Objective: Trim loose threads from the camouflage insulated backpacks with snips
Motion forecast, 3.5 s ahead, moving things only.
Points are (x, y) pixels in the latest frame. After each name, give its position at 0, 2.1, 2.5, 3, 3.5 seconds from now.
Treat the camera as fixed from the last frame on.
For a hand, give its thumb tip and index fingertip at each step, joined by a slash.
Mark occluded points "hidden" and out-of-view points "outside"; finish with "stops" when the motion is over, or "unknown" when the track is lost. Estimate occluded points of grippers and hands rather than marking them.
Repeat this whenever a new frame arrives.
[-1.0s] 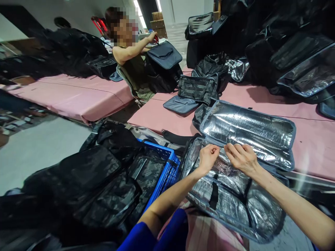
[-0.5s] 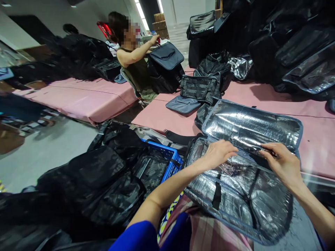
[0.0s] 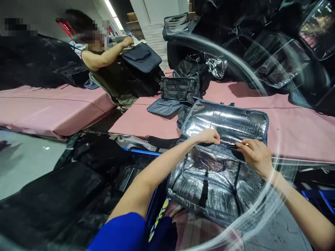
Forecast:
black thread snips: (242, 145) (217, 153) (219, 153) (241, 158) (261, 161)
left hand: (218, 143)/(214, 145) (181, 135)/(181, 133) stops
right hand: (239, 147)/(238, 145) (224, 154)/(220, 153) (225, 156)/(216, 152) unknown

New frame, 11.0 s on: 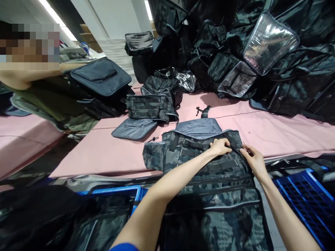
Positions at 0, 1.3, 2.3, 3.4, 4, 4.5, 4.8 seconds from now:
camouflage insulated backpack: (209, 187) (207, 186) (207, 182) (209, 178) stops
black thread snips: (246, 150) (237, 152) (253, 141) (247, 143) (252, 140) (249, 139) (247, 142)
left hand: (231, 151)/(229, 148) (231, 153)/(229, 148) (227, 144)/(230, 142) (232, 140)/(233, 139) (233, 140)/(232, 139) (233, 141)/(234, 141) (232, 142)/(233, 142)
right hand: (241, 149)/(242, 146) (241, 155)/(240, 151) (244, 140)/(246, 146) (243, 143)/(246, 141) (251, 141)/(250, 141) (251, 142)/(252, 138) (248, 144)/(249, 141)

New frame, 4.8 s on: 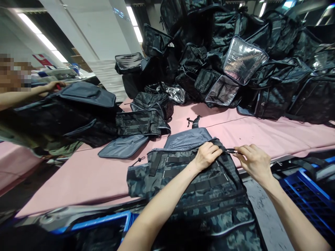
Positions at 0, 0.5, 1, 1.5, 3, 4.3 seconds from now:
black thread snips: (233, 151) (235, 152) (238, 149) (244, 144) (234, 149) hidden
left hand: (220, 152)/(221, 152) (219, 152)/(221, 151) (221, 146)/(222, 146) (222, 147)/(224, 148) (223, 146)/(224, 146) (158, 169)/(161, 162)
right hand: (234, 153)/(236, 150) (234, 153)/(233, 151) (235, 150)/(236, 146) (240, 147)/(240, 146) (232, 149)/(232, 147) unknown

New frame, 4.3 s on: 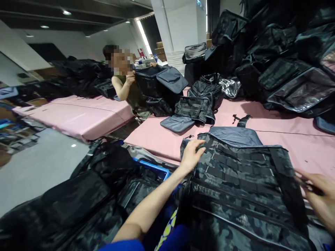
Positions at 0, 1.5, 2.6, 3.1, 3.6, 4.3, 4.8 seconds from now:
camouflage insulated backpack: (243, 192) (228, 188) (232, 188) (234, 187) (235, 187) (236, 185) (234, 184)
black thread snips: hidden (215, 152) (214, 151) (221, 147) (216, 148) (232, 143) (227, 143)
left hand: (209, 151)/(211, 146) (206, 153)/(206, 151) (202, 150)/(204, 152) (197, 143)/(196, 149) (202, 153)/(203, 156) (216, 140)/(219, 140) (209, 137)/(209, 138)

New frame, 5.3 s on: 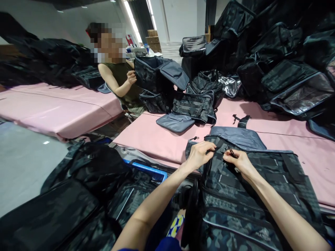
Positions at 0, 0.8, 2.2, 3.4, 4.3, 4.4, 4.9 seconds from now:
black thread snips: (232, 152) (230, 150) (230, 156) (229, 154) (228, 153) (228, 153) (241, 164)
left hand: (213, 151)/(216, 151) (217, 153)/(216, 152) (219, 157)/(219, 149) (220, 146)/(217, 149) stops
right hand: (222, 156)/(224, 158) (224, 152)/(225, 156) (228, 158)/(229, 156) (230, 157)/(231, 154) (231, 157)/(231, 155) (231, 157)/(231, 154) (234, 152)/(231, 152)

